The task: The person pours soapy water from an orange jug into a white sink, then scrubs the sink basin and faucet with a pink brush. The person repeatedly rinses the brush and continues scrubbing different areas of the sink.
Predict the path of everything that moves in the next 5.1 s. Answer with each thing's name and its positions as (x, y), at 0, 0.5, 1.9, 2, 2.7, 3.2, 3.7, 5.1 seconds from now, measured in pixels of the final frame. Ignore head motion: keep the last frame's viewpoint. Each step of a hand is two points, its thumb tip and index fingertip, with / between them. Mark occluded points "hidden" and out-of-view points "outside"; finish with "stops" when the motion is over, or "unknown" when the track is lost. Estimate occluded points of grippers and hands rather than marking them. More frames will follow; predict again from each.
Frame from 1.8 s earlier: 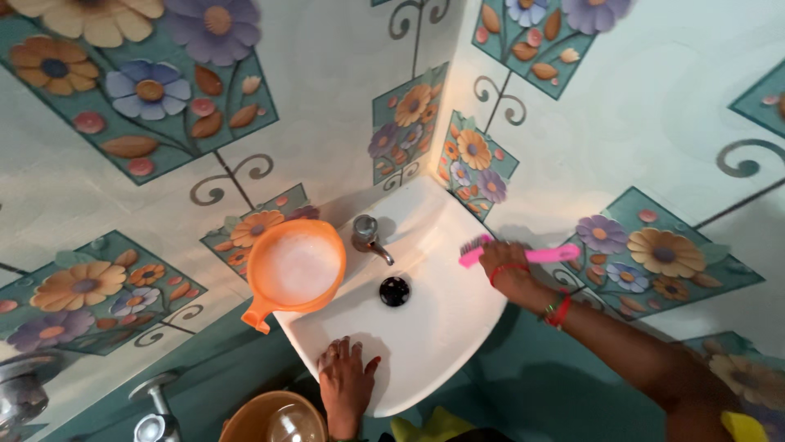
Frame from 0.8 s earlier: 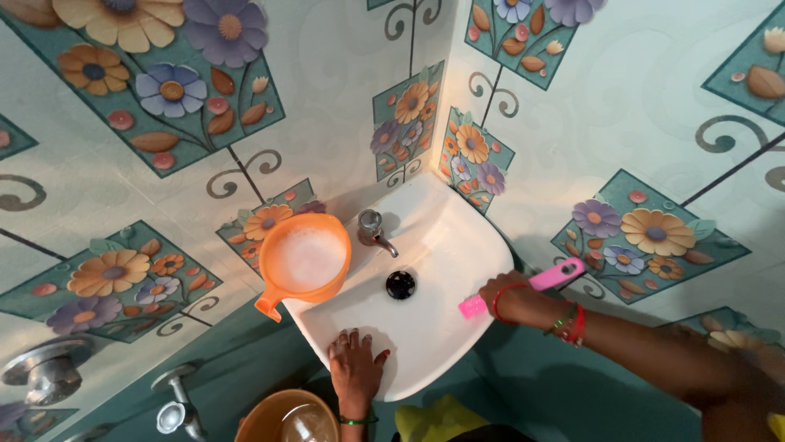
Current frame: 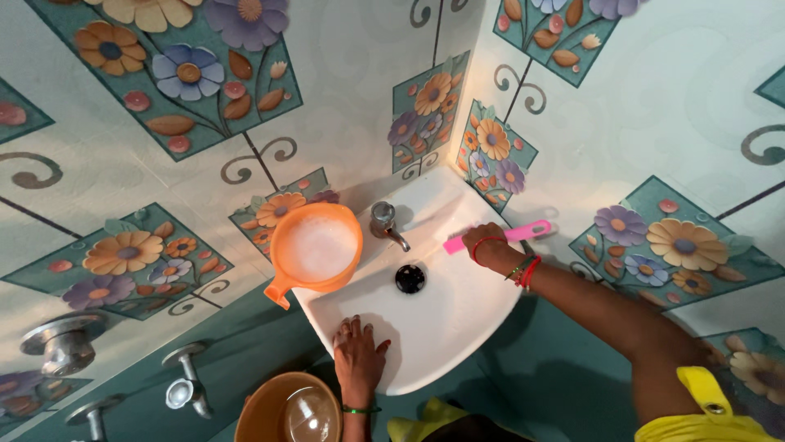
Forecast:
pink scrub brush: (499, 237) (513, 306) (485, 307) (484, 316) (539, 257) (470, 319) (487, 286) (416, 300)
left hand: (387, 344)/(368, 330) (389, 344)/(369, 330) (387, 333)/(369, 321) (387, 335)/(369, 322) (387, 334)/(369, 323) (378, 319)/(374, 308) (367, 328)/(363, 316) (362, 323)/(353, 311)
right hand: (478, 245)/(478, 245) (481, 320)/(492, 320) (456, 322)/(462, 319) (454, 333)/(460, 334) (515, 264)/(508, 257) (444, 336)/(444, 337) (461, 291)/(462, 294) (398, 311)/(394, 300)

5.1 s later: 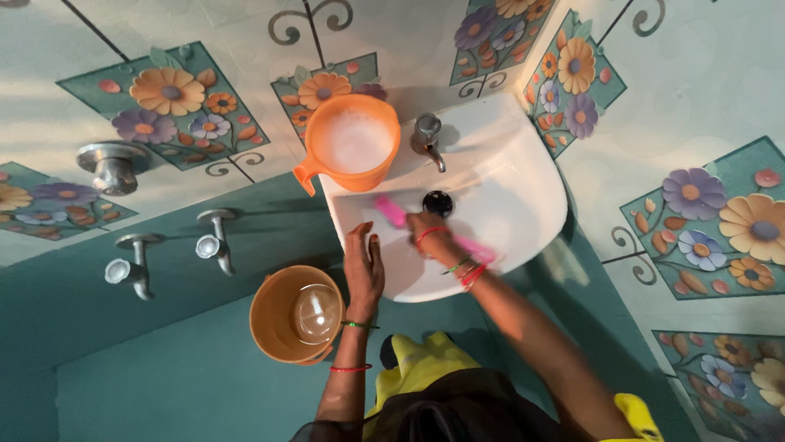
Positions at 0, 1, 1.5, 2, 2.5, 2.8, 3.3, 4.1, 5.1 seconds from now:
pink scrub brush: (434, 233) (484, 262) (541, 179) (543, 140) (551, 151) (490, 169) (499, 175) (508, 204) (532, 174)
orange plastic jug: (352, 142) (352, 142) (352, 142) (352, 142) (352, 142) (352, 142) (352, 142) (342, 156) (529, 93)
left hand: (374, 238)/(368, 224) (387, 86)/(396, 99) (460, 105)/(453, 112) (433, 152)/(429, 127) (421, 161)/(424, 139) (423, 159)/(428, 144) (427, 159)/(430, 143) (370, 192)/(371, 181) (518, 132)/(521, 130)
right hand: (413, 239)/(413, 228) (454, 258)/(445, 248) (519, 170)/(531, 147) (514, 120)/(518, 118) (524, 143)/(524, 134) (469, 172)/(463, 148) (476, 166)/(474, 153) (490, 190)/(490, 162) (496, 185)/(490, 177)

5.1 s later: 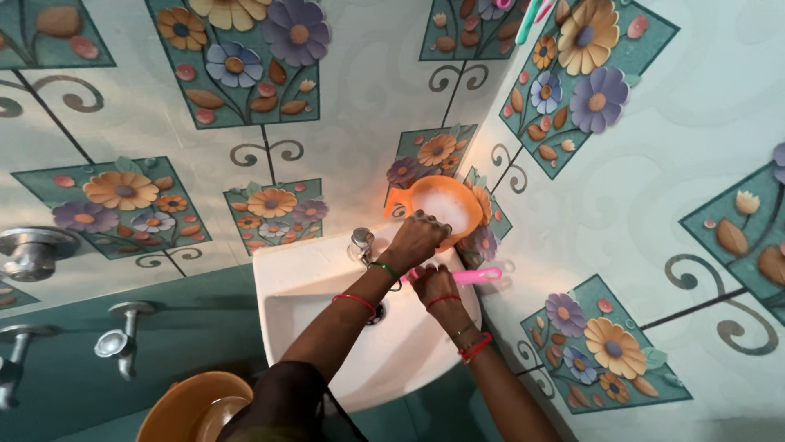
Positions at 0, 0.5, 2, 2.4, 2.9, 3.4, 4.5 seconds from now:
pink scrub brush: (451, 276) (445, 272) (426, 312) (348, 266) (353, 267) (341, 274) (332, 289)
left hand: (435, 240)/(438, 239) (429, 240)/(433, 239) (315, 279)/(292, 257) (296, 285)/(285, 264) (294, 288)/(286, 260) (292, 289)/(288, 266) (301, 304)/(300, 299)
right hand: (421, 283)/(417, 276) (408, 277)/(411, 275) (404, 313)/(385, 295) (330, 271)/(322, 245) (338, 269)/(325, 245) (325, 283)/(309, 255) (315, 294)/(296, 273)

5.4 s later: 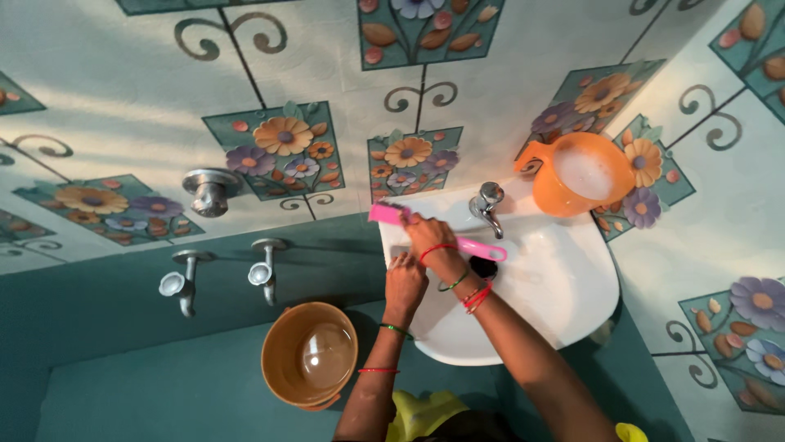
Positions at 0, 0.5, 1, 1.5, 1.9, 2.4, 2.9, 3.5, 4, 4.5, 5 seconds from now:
pink scrub brush: (438, 233) (486, 242) (478, 247) (394, 276) (354, 287) (346, 264) (349, 270) (355, 314) (358, 337) (376, 368) (429, 413)
left hand: (418, 270)/(418, 270) (417, 269)/(416, 273) (413, 271)/(419, 261) (393, 243)/(396, 248) (363, 271)/(363, 252) (362, 253)/(367, 239) (361, 252)/(367, 238) (369, 305)/(379, 277) (379, 325)/(387, 295) (391, 350)/(395, 318) (434, 401)/(432, 359)
right hand: (419, 236)/(406, 212) (464, 235)/(456, 213) (460, 234)/(464, 222) (401, 270)/(395, 261) (490, 298)/(486, 284) (523, 302)/(520, 293) (520, 305)/(518, 300) stops

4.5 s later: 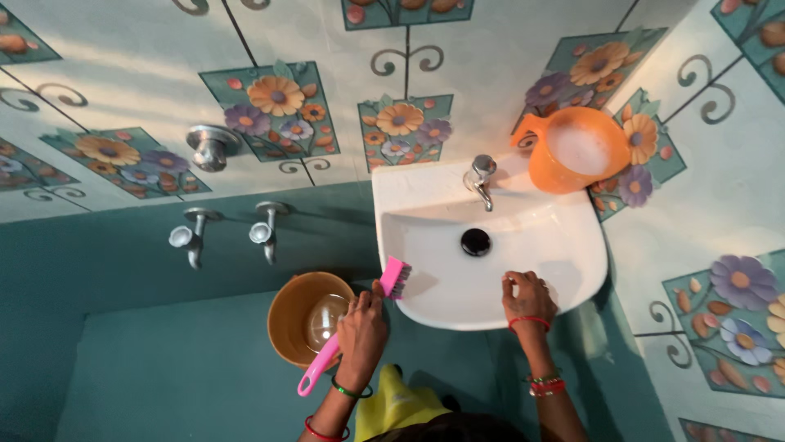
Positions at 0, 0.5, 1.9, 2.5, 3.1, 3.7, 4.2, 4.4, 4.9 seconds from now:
pink scrub brush: (353, 325) (402, 373) (612, 354) (624, 342) (592, 244) (595, 273) (594, 269) (594, 249) (582, 251)
left hand: (369, 310)/(376, 280) (409, 363)/(410, 324) (432, 294)/(427, 290) (434, 293)/(430, 288) (429, 292)/(426, 289) (431, 292)/(429, 287) stops
right hand: (506, 278)/(508, 278) (506, 281)/(505, 278) (562, 307)/(555, 289) (572, 297)/(572, 276) (555, 222)/(552, 209) (549, 275)/(549, 278) (546, 256)/(546, 257) (548, 232)/(541, 225) (530, 250)/(530, 248)

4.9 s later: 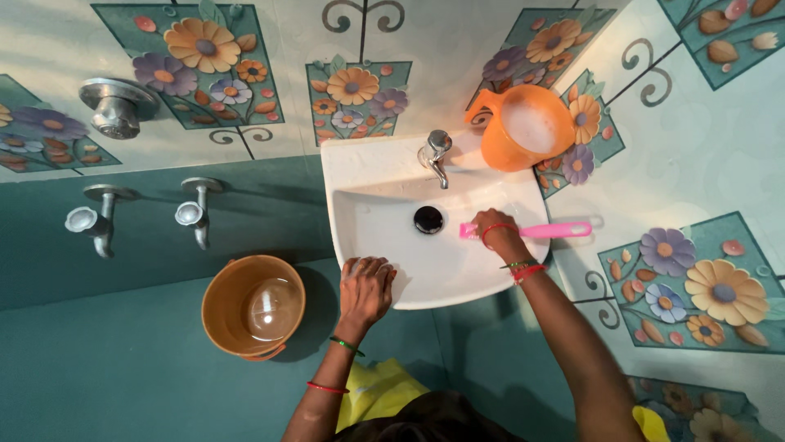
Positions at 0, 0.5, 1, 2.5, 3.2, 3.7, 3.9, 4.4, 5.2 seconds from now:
pink scrub brush: (525, 231) (486, 266) (463, 274) (407, 274) (392, 246) (384, 248) (402, 246) (402, 255) (421, 279)
left hand: (391, 271)/(389, 269) (398, 274)/(392, 255) (404, 284)/(393, 265) (398, 270)/(384, 234) stops
right hand: (478, 231)/(478, 229) (423, 282)/(431, 262) (481, 288)/(471, 271) (430, 289)/(423, 271) (401, 265)/(397, 248) (394, 268)/(393, 255) (408, 265)/(404, 248) (409, 272)/(408, 261) (420, 286)/(417, 278)

